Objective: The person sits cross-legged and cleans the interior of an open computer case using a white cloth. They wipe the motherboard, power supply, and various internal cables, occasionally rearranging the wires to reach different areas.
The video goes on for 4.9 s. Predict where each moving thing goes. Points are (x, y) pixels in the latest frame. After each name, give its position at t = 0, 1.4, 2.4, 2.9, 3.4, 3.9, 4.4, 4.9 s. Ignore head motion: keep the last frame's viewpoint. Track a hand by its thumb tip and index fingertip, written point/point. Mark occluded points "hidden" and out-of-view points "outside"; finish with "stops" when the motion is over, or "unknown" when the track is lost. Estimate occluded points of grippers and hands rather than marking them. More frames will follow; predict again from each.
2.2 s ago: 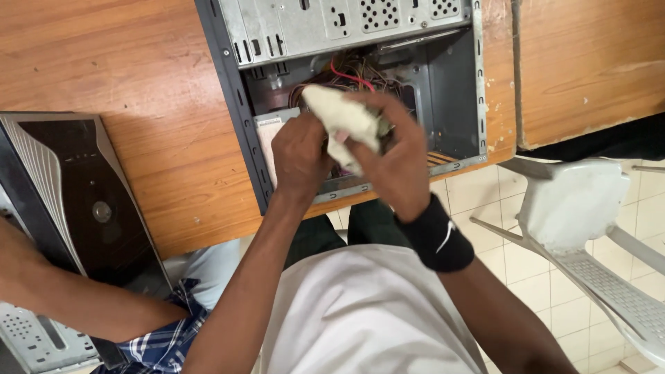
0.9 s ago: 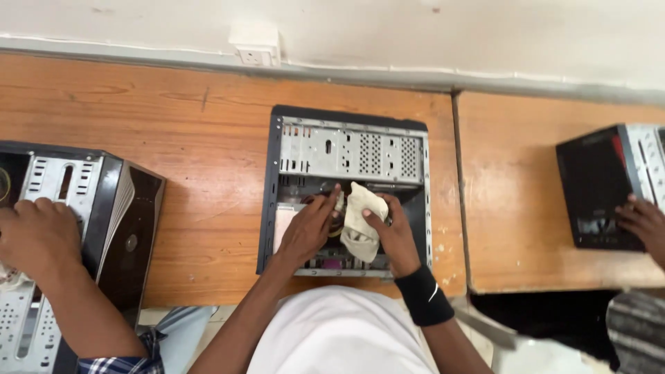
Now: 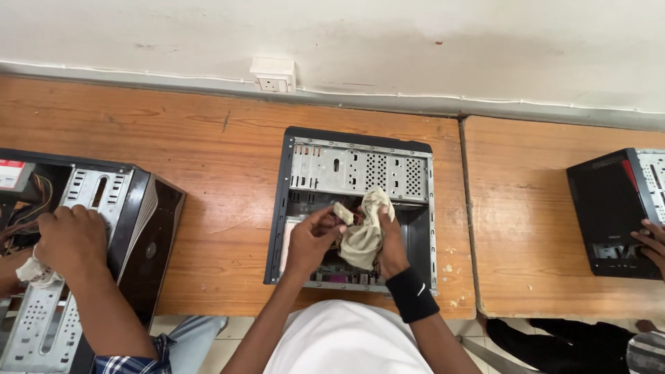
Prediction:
white cloth: (365, 231) (368, 218) (320, 222) (323, 221) (325, 216) (322, 221) (346, 181) (387, 157)
multicoloured cable bundle with wide white connector: (345, 215) (294, 211) (294, 224) (314, 188) (310, 186) (319, 187) (321, 186) (327, 207)
left hand: (346, 231)/(336, 207) (294, 214)/(287, 205) (294, 229)/(290, 228) (317, 180)/(309, 188) (305, 170)/(295, 181) (320, 175)/(308, 185) (319, 181)/(313, 186) (323, 206)/(324, 201)
right hand: (385, 209)/(371, 202) (383, 204)/(383, 189) (325, 225)/(323, 207) (321, 212)/(318, 193) (328, 221)/(325, 205) (320, 220)/(322, 209) (353, 186)/(359, 164) (383, 196)/(388, 168)

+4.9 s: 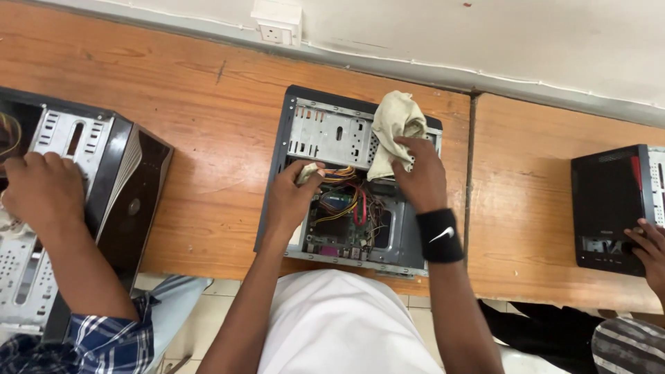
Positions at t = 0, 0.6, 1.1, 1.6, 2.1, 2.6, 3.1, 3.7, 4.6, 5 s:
multicoloured cable bundle with wide white connector: (326, 173) (326, 180) (342, 190) (344, 189) (350, 194) (345, 192) (348, 189) (343, 182) (346, 193) (341, 188)
left hand: (322, 172)/(323, 167) (313, 179)/(317, 181) (329, 201)/(333, 183) (326, 207)/(334, 182) (326, 214)/(342, 192) (322, 209)/(332, 187) (320, 218)/(328, 194) (313, 199)/(324, 178) stops
right hand: (385, 169)/(393, 139) (323, 220)/(321, 211) (332, 221)/(337, 223) (343, 201)/(338, 200) (345, 202)/(341, 201) (342, 198)/(339, 198) (333, 202)/(333, 199) (333, 197)/(335, 192) (330, 209)/(329, 202) (332, 209)/(332, 202)

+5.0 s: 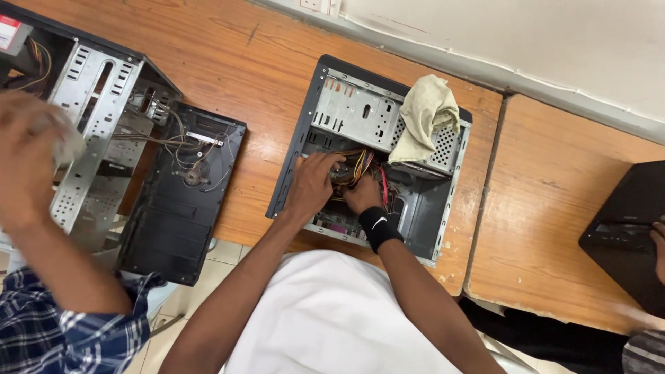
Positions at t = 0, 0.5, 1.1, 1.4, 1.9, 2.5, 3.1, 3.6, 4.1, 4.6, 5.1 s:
multicoloured cable bundle with wide white connector: (359, 168) (360, 169) (353, 161) (352, 160) (349, 153) (350, 147) (347, 146) (352, 159) (354, 163) (356, 167) (360, 169)
left hand: (324, 174)/(341, 158) (324, 175)/(340, 158) (326, 176)/(343, 160) (327, 175)/(343, 160) (330, 172)/(343, 158) (328, 166)/(341, 146) (326, 169)/(339, 144) (324, 171)/(338, 143) (321, 174)/(336, 146) stops
right hand: (344, 190)/(345, 183) (343, 188)/(343, 183) (331, 184)/(349, 187) (334, 185)/(347, 188) (335, 183)/(338, 182) (329, 181)/(335, 184) (330, 183)/(336, 187) (337, 185)/(340, 176) (339, 176)/(343, 172) (339, 186)/(342, 181) (338, 189)/(346, 182)

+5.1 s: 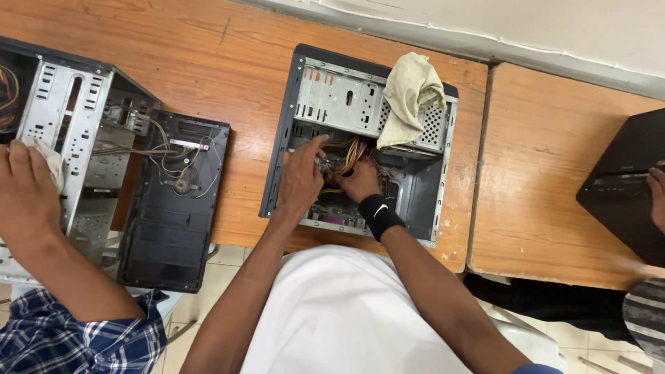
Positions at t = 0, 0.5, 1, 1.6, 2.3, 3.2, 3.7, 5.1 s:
multicoloured cable bundle with wide white connector: (350, 155) (350, 157) (347, 154) (345, 150) (338, 149) (333, 135) (332, 140) (345, 149)
right hand: (331, 176)/(339, 168) (332, 178)/(336, 173) (327, 177)/(335, 174) (325, 173)/(336, 174) (323, 172)/(334, 172) (322, 167)/(325, 166) (321, 169)/(329, 169) (337, 162)/(339, 170)

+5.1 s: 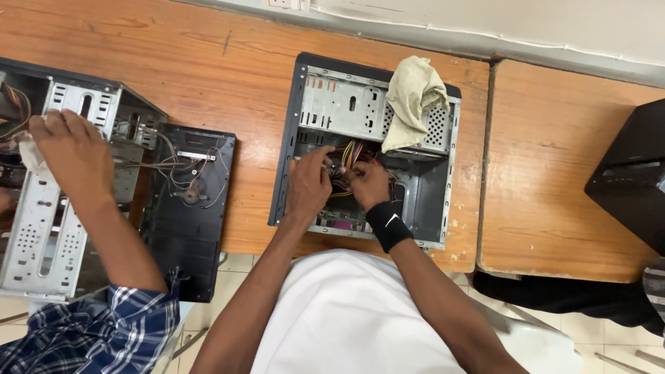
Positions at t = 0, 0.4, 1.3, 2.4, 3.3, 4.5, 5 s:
white cloth: (412, 100) (412, 100) (412, 100) (412, 100) (412, 100) (389, 102) (396, 134)
multicoloured cable bundle with wide white connector: (350, 155) (351, 153) (349, 157) (348, 154) (361, 157) (358, 141) (358, 141)
yellow-black cable with small white connector: hidden hidden hidden hidden (403, 176) (327, 165) (353, 161)
left hand: (323, 171)/(330, 148) (323, 173)/(331, 149) (350, 174)/(336, 160) (344, 161)/(339, 158) (351, 163)/(353, 150) (344, 162)/(354, 167) (354, 164)/(362, 172)
right hand: (342, 168)/(345, 176) (345, 167)/(352, 178) (379, 165)/(381, 158) (340, 209)/(342, 200) (404, 182)/(399, 176) (373, 99)/(388, 71) (402, 127)/(406, 109)

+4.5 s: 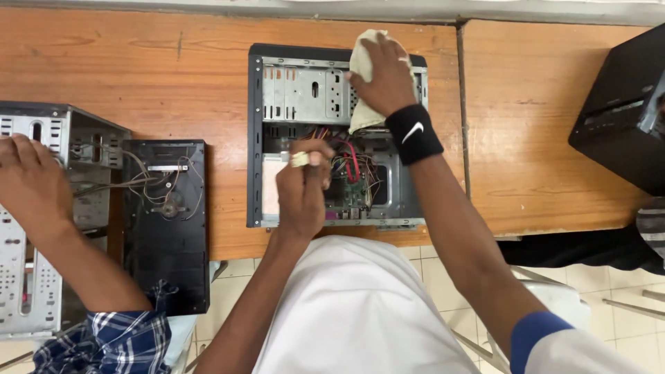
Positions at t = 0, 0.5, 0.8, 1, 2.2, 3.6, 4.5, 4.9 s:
white cloth: (366, 78) (378, 111) (387, 142) (376, 154) (390, 142) (391, 179) (368, 176) (367, 145)
yellow-black cable with small white connector: (301, 159) (328, 151) (338, 156) (340, 156) (353, 153) (343, 146) (346, 160) (352, 150)
left hand: (317, 154)/(331, 157) (328, 155)/(341, 160) (337, 159)/(347, 172) (353, 167)/(358, 174) (351, 158)/(354, 146) (342, 155)/(339, 157) (339, 165)/(340, 155) (347, 154)/(349, 145)
right hand: (348, 77)/(359, 44) (382, 103)/(385, 83) (390, 139)/(381, 126) (389, 147)/(374, 117) (389, 145)/(383, 129) (399, 171)/(396, 151) (359, 163)/(364, 161) (395, 143)/(384, 125)

